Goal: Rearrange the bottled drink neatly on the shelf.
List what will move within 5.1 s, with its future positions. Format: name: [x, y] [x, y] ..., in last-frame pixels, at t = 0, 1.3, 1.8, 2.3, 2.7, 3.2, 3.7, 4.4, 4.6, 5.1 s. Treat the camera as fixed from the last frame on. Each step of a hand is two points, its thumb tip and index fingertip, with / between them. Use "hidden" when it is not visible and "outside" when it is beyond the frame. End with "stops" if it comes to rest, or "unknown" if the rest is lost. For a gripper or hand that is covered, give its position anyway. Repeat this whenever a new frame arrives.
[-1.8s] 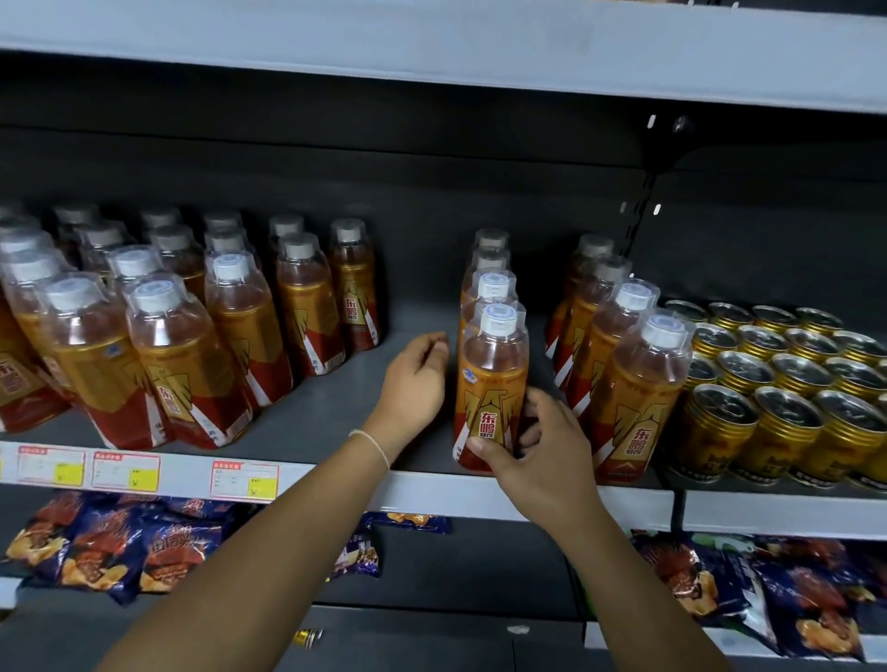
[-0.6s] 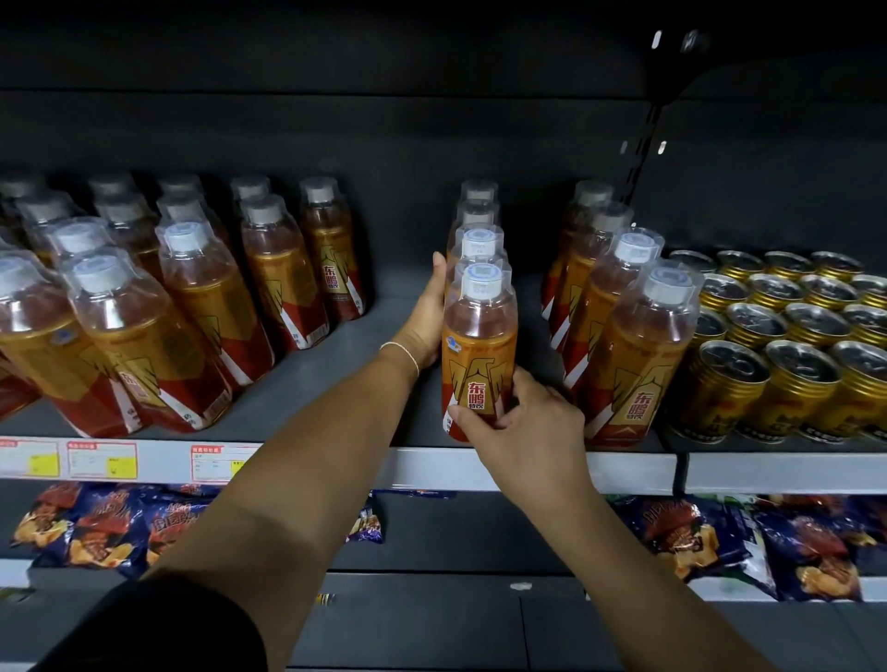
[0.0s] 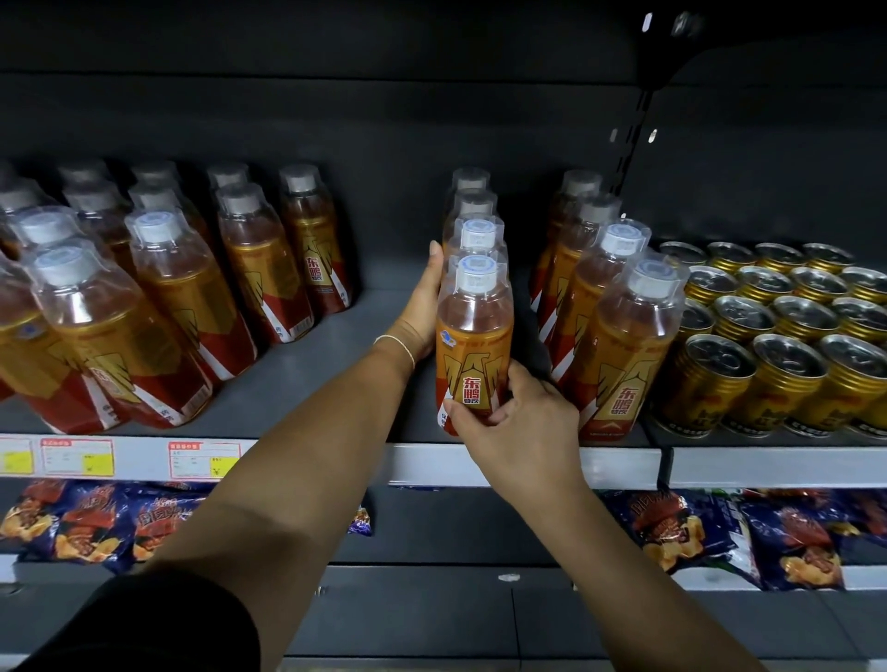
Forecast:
amber energy drink bottle: [474, 348] [519, 347] [519, 346] stops
amber energy drink bottle: [474, 251] [508, 254] [508, 253] [514, 251] [500, 286] stops
amber energy drink bottle: [473, 212] [504, 215] [505, 213] [490, 249] stops
amber energy drink bottle: [470, 186] [504, 186] [504, 186] [490, 213] stops
amber energy drink bottle: [122, 339] [122, 339] [122, 339] [122, 339] [122, 339] [122, 339] [94, 339] [273, 325] [352, 292] [370, 241]
left hand: [455, 249]/[466, 279] [468, 250]/[524, 263] [460, 251]/[519, 268] [469, 274]/[527, 280] [466, 276]/[530, 291] [305, 291]/[313, 278] [26, 342]/[32, 309] [241, 363]/[274, 346] [319, 352]/[361, 319] [350, 320]/[373, 279]
right hand: [447, 397]/[492, 355] [494, 393]/[540, 356] [496, 393]/[545, 349] [495, 393]/[536, 368] [505, 397]/[564, 344] [340, 369]/[347, 330] [112, 395]/[160, 312] [301, 377]/[325, 309] [354, 351]/[397, 296] [383, 289]/[417, 268]

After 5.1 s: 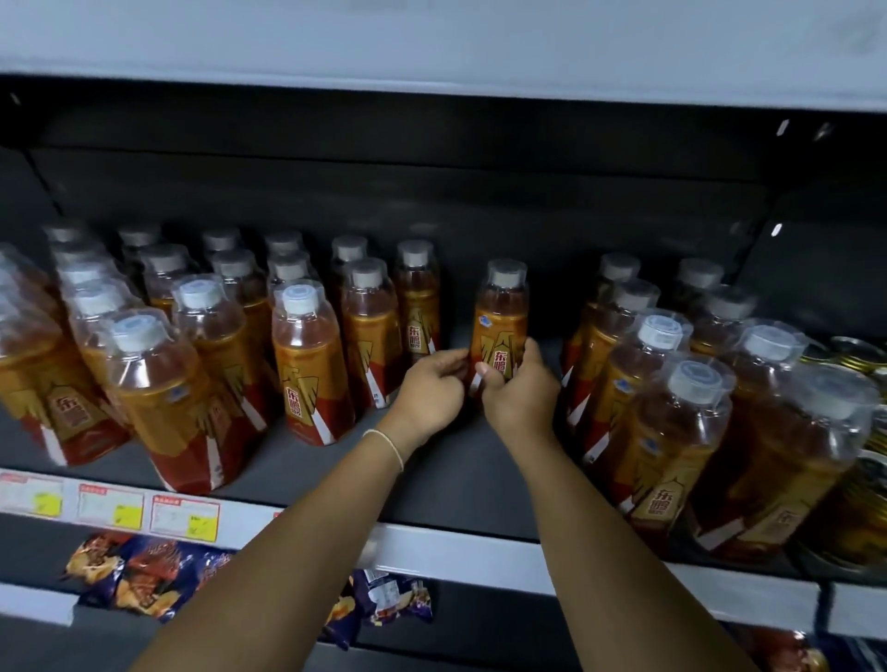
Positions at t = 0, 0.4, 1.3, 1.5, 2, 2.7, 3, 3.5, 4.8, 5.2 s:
amber energy drink bottle: [499, 326] [499, 314] [500, 271] stops
amber energy drink bottle: [419, 298] [419, 298] [421, 298] [426, 305] [467, 353] [495, 347] [495, 347] [494, 347] [492, 309] [492, 309]
amber energy drink bottle: [312, 364] [312, 364] [312, 364] [312, 364] [312, 364] [312, 364] [312, 364] [312, 364] [324, 370] [401, 389]
left hand: [451, 393]/[482, 356] [429, 397]/[445, 354] [378, 409]/[391, 364] [375, 416]/[389, 374] [424, 410]/[424, 364] [465, 401]/[484, 365] [463, 404]/[481, 364] [453, 406]/[473, 363] [279, 418]/[281, 351] [382, 446]/[385, 385]
right hand: [483, 363]/[515, 342] [482, 347]/[512, 337] [413, 340]/[430, 327] [415, 341]/[436, 329] [451, 390]/[478, 350] [490, 393]/[500, 365] [493, 390]/[504, 367] [492, 393]/[514, 381] [315, 420]/[354, 372] [398, 443]/[403, 397]

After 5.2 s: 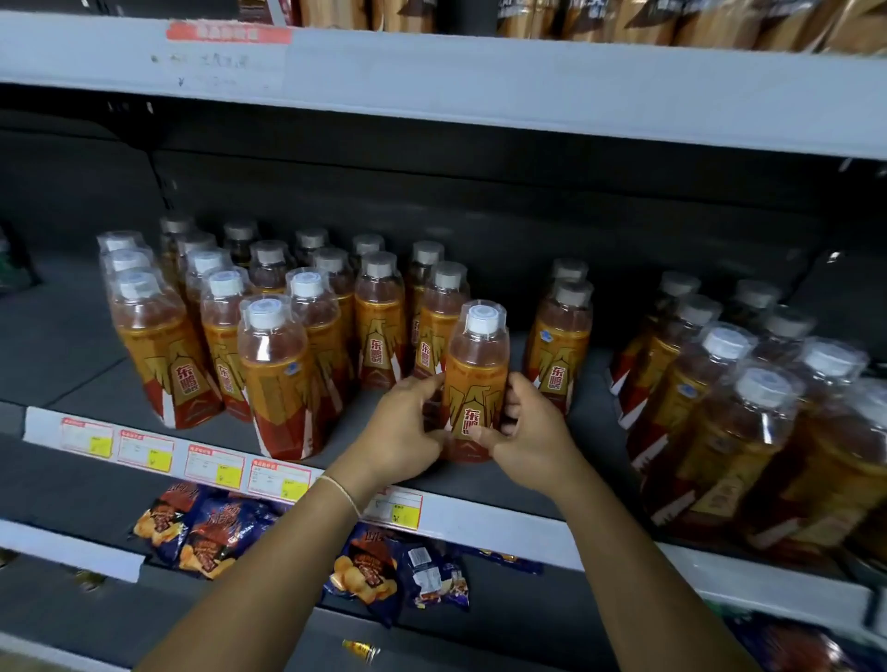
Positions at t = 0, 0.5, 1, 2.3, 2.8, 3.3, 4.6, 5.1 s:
amber energy drink bottle: [474, 381] [548, 387] [563, 383] [568, 357] stops
amber energy drink bottle: [439, 326] [439, 326] [439, 326] [436, 326] [445, 360] [501, 413] [569, 428] [570, 428]
left hand: [454, 432]/[458, 377] [522, 435]/[526, 382] [538, 432]/[534, 375] [401, 376]/[411, 339] [417, 415]/[433, 371] [486, 481]/[480, 447] [546, 491]/[540, 444] [501, 414]/[509, 388]
right hand: [467, 431]/[476, 388] [537, 416]/[560, 384] [548, 423]/[577, 383] [424, 373]/[457, 343] [439, 403]/[457, 370] [491, 465]/[506, 426] [550, 475]/[570, 434] [553, 474]/[586, 446]

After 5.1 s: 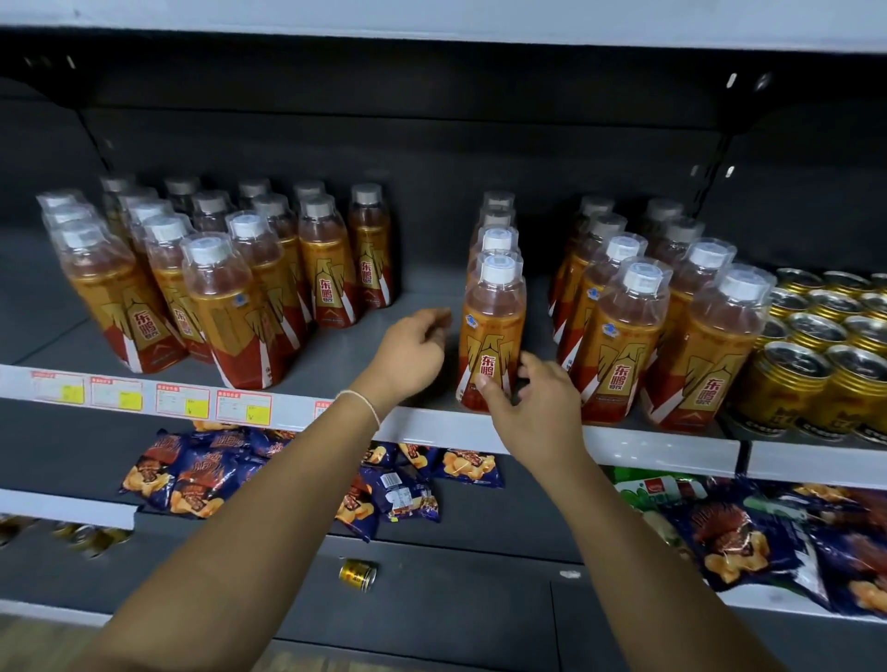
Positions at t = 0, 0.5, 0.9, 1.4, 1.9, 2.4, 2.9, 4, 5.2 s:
amber energy drink bottle: [498, 202] [498, 202] [497, 204] [506, 203] [526, 204] [538, 203] [524, 230] stops
amber energy drink bottle: [495, 223] [495, 223] [494, 225] [503, 226] [525, 226] [536, 227] [524, 255] stops
amber energy drink bottle: [495, 249] [495, 249] [494, 252] [503, 253] [530, 253] [543, 254] [527, 282] stops
amber energy drink bottle: [491, 333] [492, 330] [492, 332] [495, 333] [526, 332] [541, 333] [542, 336] [540, 337] [569, 345]
left hand: [439, 334]/[448, 312] [449, 250]/[494, 271] [464, 253]/[495, 279] [470, 246]/[492, 275] [490, 249]/[535, 261] [502, 253]/[553, 265] [494, 266]/[517, 280] [539, 381]/[523, 337] [186, 347]/[215, 323]
right hand: [481, 375]/[514, 353] [468, 373]/[510, 352] [468, 374]/[502, 356] [466, 380]/[506, 361] [500, 375]/[548, 353] [511, 387]/[559, 363] [553, 380]/[568, 388] [571, 393]/[590, 398] [202, 356]/[269, 299]

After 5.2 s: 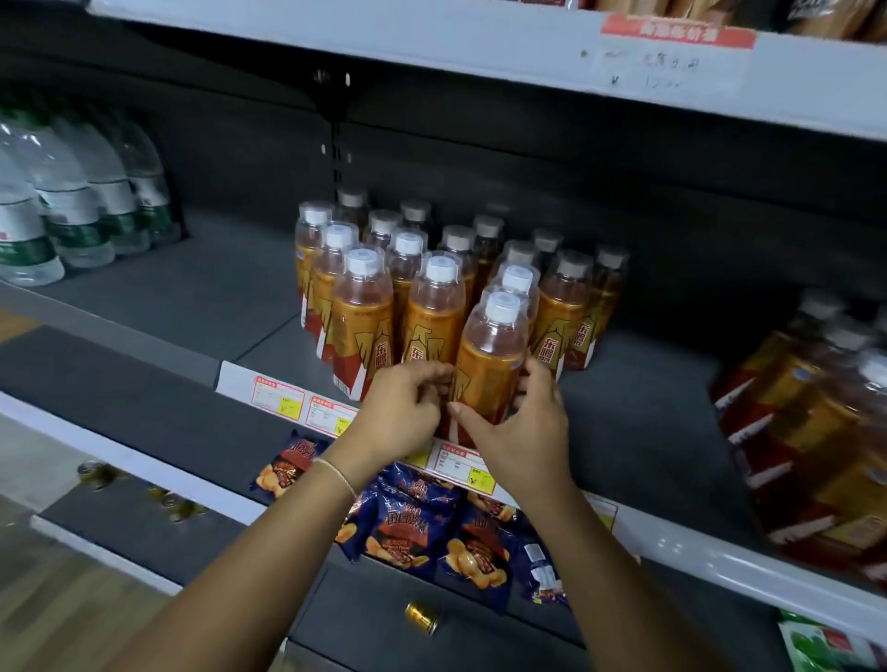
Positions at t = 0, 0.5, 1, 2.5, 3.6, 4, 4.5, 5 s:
amber energy drink bottle: [488, 367] [565, 392] [671, 383] [662, 324] [688, 284] stops
amber energy drink bottle: [596, 308] [596, 308] [596, 308] [596, 308] [620, 334] [660, 357] [673, 357] [674, 353]
left hand: [424, 390]/[453, 369] [539, 441]/[537, 397] [639, 430]/[641, 390] [606, 376]/[609, 346] [596, 391]/[593, 344] [627, 398]/[630, 364] [643, 397]/[640, 352] [640, 393]/[632, 345]
right hand: [451, 408]/[513, 355] [559, 441]/[589, 369] [644, 414]/[680, 380] [635, 345]/[674, 342] [611, 348]/[635, 320] [652, 371]/[678, 325] [664, 378]/[674, 356] [661, 381]/[673, 357]

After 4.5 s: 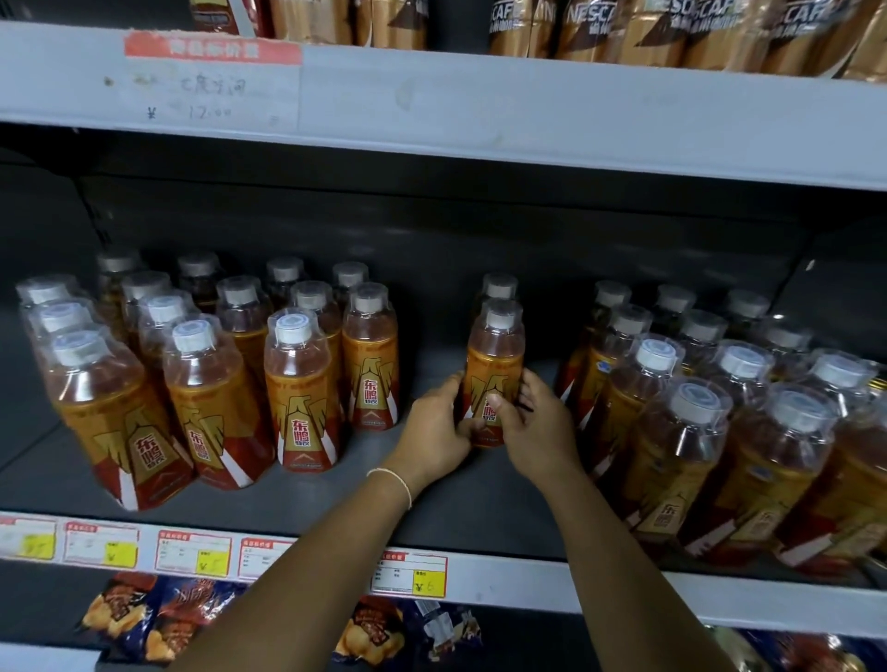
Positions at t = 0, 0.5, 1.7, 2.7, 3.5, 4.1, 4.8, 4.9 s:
amber energy drink bottle: [492, 374] [493, 369] [486, 340] stops
amber energy drink bottle: [370, 356] [370, 356] [395, 387] [494, 407] [499, 390] stops
amber energy drink bottle: [302, 392] [302, 392] [302, 392] [302, 392] [302, 392] [308, 396] [451, 449] [466, 452]
left hand: [479, 419]/[471, 372] [477, 415]/[463, 366] [374, 452]/[361, 396] [476, 464]/[470, 414] [416, 439]/[409, 398] [269, 447]/[275, 403] [436, 521]/[434, 466] [451, 527]/[449, 473]
right hand: [492, 396]/[500, 370] [493, 398]/[503, 370] [402, 424]/[409, 381] [489, 458]/[509, 409] [458, 460]/[457, 448] [302, 446]/[333, 388] [439, 511]/[468, 442] [454, 515]/[484, 447]

